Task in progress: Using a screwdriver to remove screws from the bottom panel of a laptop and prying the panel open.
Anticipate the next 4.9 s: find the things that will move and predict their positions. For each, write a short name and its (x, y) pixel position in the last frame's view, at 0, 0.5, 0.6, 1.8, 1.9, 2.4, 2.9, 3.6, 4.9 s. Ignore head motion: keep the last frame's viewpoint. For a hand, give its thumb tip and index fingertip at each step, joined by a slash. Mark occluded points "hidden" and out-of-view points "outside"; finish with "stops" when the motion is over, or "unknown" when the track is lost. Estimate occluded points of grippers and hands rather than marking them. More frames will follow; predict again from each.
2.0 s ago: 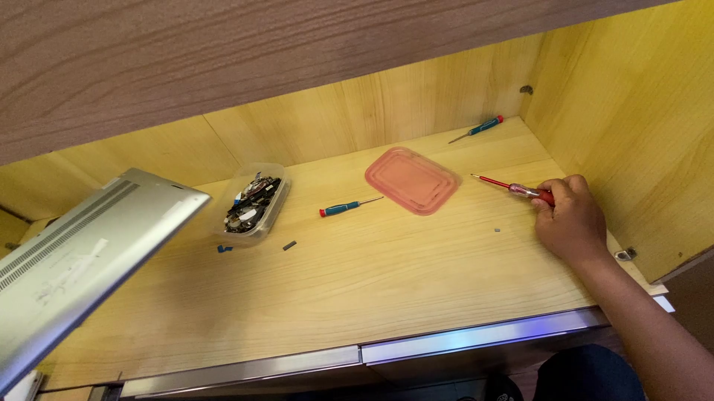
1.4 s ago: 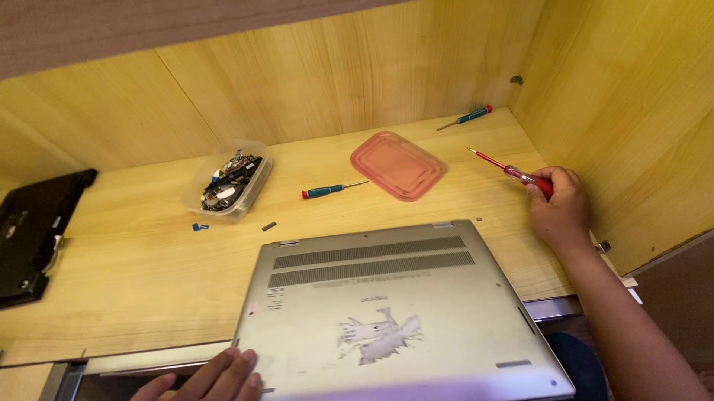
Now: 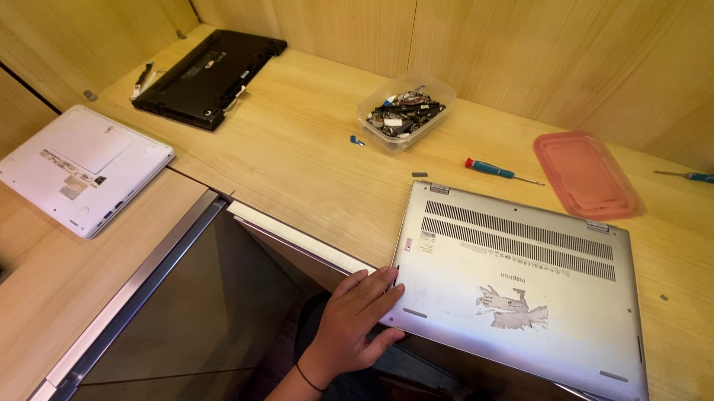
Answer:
silver laptop: (515, 284) (512, 277) (507, 275) (566, 294) (569, 294) (561, 279) (531, 266) (523, 254) (553, 320)
red screwdriver: outside outside outside outside outside outside (711, 260) (682, 224) outside
pink plastic lid: (585, 175) (585, 175) (585, 175) (585, 175) (585, 175) (585, 175) (585, 175) (677, 199) hidden
left hand: (407, 333)/(404, 288) (408, 323)/(398, 282) (408, 323)/(399, 284) outside/(661, 376) (635, 396)/(662, 372) (614, 393)/(639, 359) (549, 381)/(626, 357) (535, 353)/(599, 347) outside

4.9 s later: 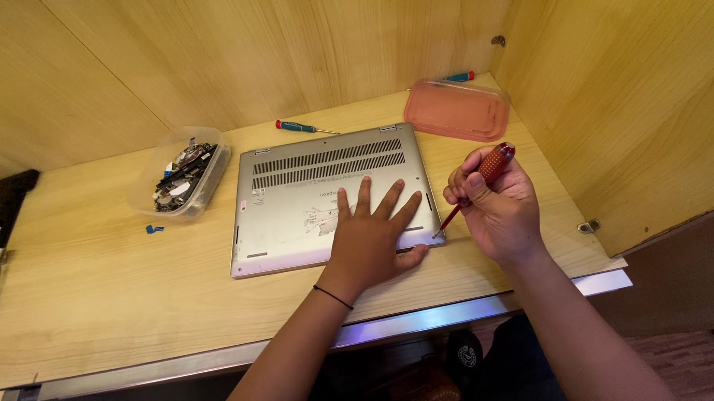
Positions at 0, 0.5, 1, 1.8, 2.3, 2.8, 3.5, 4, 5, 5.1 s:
silver laptop: (332, 198) (327, 210) (329, 207) (336, 199) (337, 196) (336, 191) (317, 193) (325, 187) stops
red screwdriver: (475, 187) (477, 200) (452, 238) hidden hidden hidden (409, 207) (423, 192) stops
left hand: (423, 250)/(418, 196) (424, 262)/(417, 206) (422, 259)/(414, 206) (449, 236)/(451, 227) (446, 235)/(443, 234) (445, 229)/(442, 214) (366, 176)/(371, 166) (328, 144)/(309, 138) stops
right hand: (467, 170)/(466, 166) (468, 189)/(467, 182) (449, 222)/(478, 221) (464, 231)/(442, 225) (471, 219)/(460, 215) (460, 211)/(463, 216) (465, 204)/(438, 206) (422, 194)/(454, 197) (445, 199)/(445, 204) (428, 198)/(429, 207)

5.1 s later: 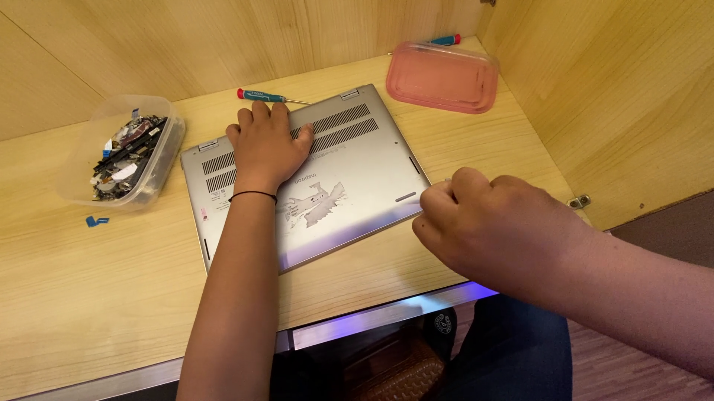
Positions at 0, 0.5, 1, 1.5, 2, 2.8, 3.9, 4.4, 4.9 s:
silver laptop: (303, 184) (309, 181) (315, 214) (314, 217) (315, 215) (316, 216) (311, 222) stops
red screwdriver: (453, 198) (487, 188) (480, 136) (436, 137) (442, 133) (444, 140) (412, 169) (407, 170) (405, 172)
left hand: (309, 125)/(282, 120) (304, 127)/(285, 115) (311, 158)/(297, 140) (300, 162)/(298, 140) (299, 163)/(297, 141) (300, 162)/(299, 146) (421, 158)/(424, 167) (429, 174)/(402, 162) (421, 163)/(405, 153)
right hand: (461, 212)/(462, 226) (532, 195)/(503, 186) (496, 121)/(520, 97) (433, 132)/(445, 94) (444, 125)/(459, 88) (450, 137)/(447, 123) (427, 163)/(420, 143) (435, 148)/(432, 140) (433, 139)/(399, 138)

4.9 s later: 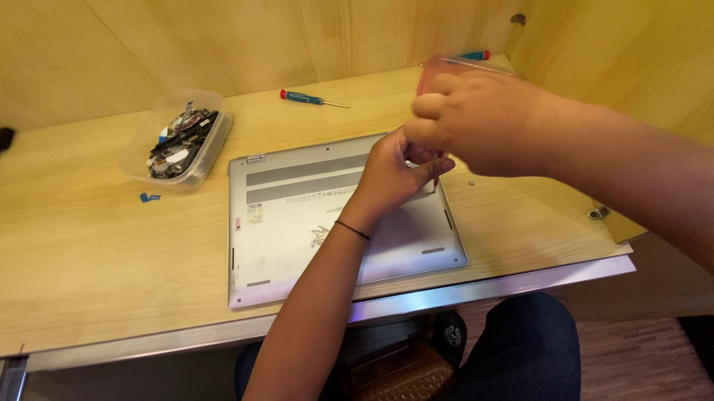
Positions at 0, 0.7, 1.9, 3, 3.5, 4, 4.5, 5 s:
silver laptop: (341, 214) (341, 214) (353, 211) (343, 223) (321, 234) stops
red screwdriver: (435, 173) (455, 161) (238, 190) (219, 242) (199, 211) (211, 231) (224, 252) (208, 237)
left hand: (451, 165)/(437, 155) (442, 177)/(444, 154) (259, 314)/(242, 257) (251, 293)/(236, 245) (249, 230)/(219, 238) (244, 231)/(229, 221) (233, 232)/(213, 228) (202, 230)/(202, 223)
right hand: (464, 144)/(433, 141) (447, 161)/(471, 118) (230, 201)/(235, 127) (227, 218)/(216, 221) (233, 220)/(222, 213) (230, 222)/(220, 214) (224, 225)/(214, 216) (195, 227)/(201, 215)

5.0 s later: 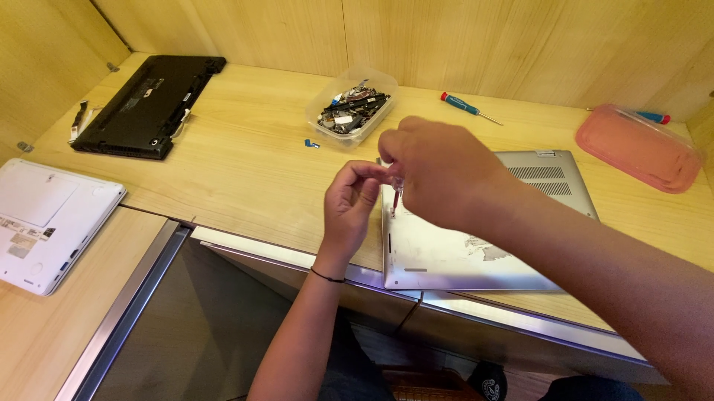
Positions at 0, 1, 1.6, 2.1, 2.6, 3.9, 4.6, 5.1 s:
silver laptop: (491, 219) (491, 219) (490, 215) (486, 211) (489, 211) (488, 218) (508, 217) (508, 217)
red screwdriver: (397, 185) (432, 250) (423, 254) (408, 250) (405, 253) hidden hidden hidden
left hand: (382, 179)/(381, 174) (352, 196)/(349, 194) (399, 287)/(398, 238) (401, 276)/(397, 232) (402, 276)/(397, 231) (393, 277)/(398, 236) (398, 244)/(388, 246) (381, 241)/(373, 233)
right hand: (394, 173)/(398, 166) (445, 238)/(437, 240) (443, 246)/(428, 249) (445, 250)/(412, 250) (434, 255)/(406, 254) (406, 282)/(418, 285) (401, 245)/(387, 230) (384, 232)/(375, 230)

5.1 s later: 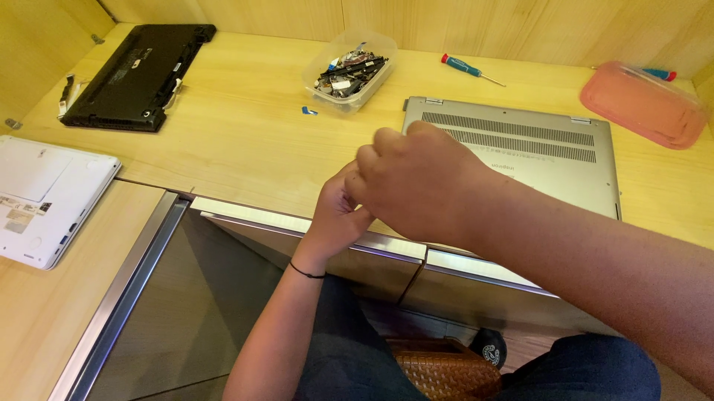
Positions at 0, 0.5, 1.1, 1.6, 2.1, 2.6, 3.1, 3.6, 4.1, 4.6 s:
left hand: (380, 203)/(372, 195) (368, 208)/(356, 209) (365, 198)/(369, 173) (392, 217)/(393, 211) (380, 210)/(388, 207) (388, 213)/(389, 206) (394, 211)/(390, 209) (377, 210)/(368, 211) (378, 204)/(376, 182) (386, 209)/(393, 198)
right hand: (383, 191)/(374, 191) (382, 214)/(356, 195) (384, 189)/(377, 169) (406, 185)/(417, 178) (412, 189)/(423, 180) (402, 192)/(414, 184) (409, 205)/(409, 194) (389, 221)/(360, 207) (400, 209)/(377, 194) (424, 217)/(399, 191)

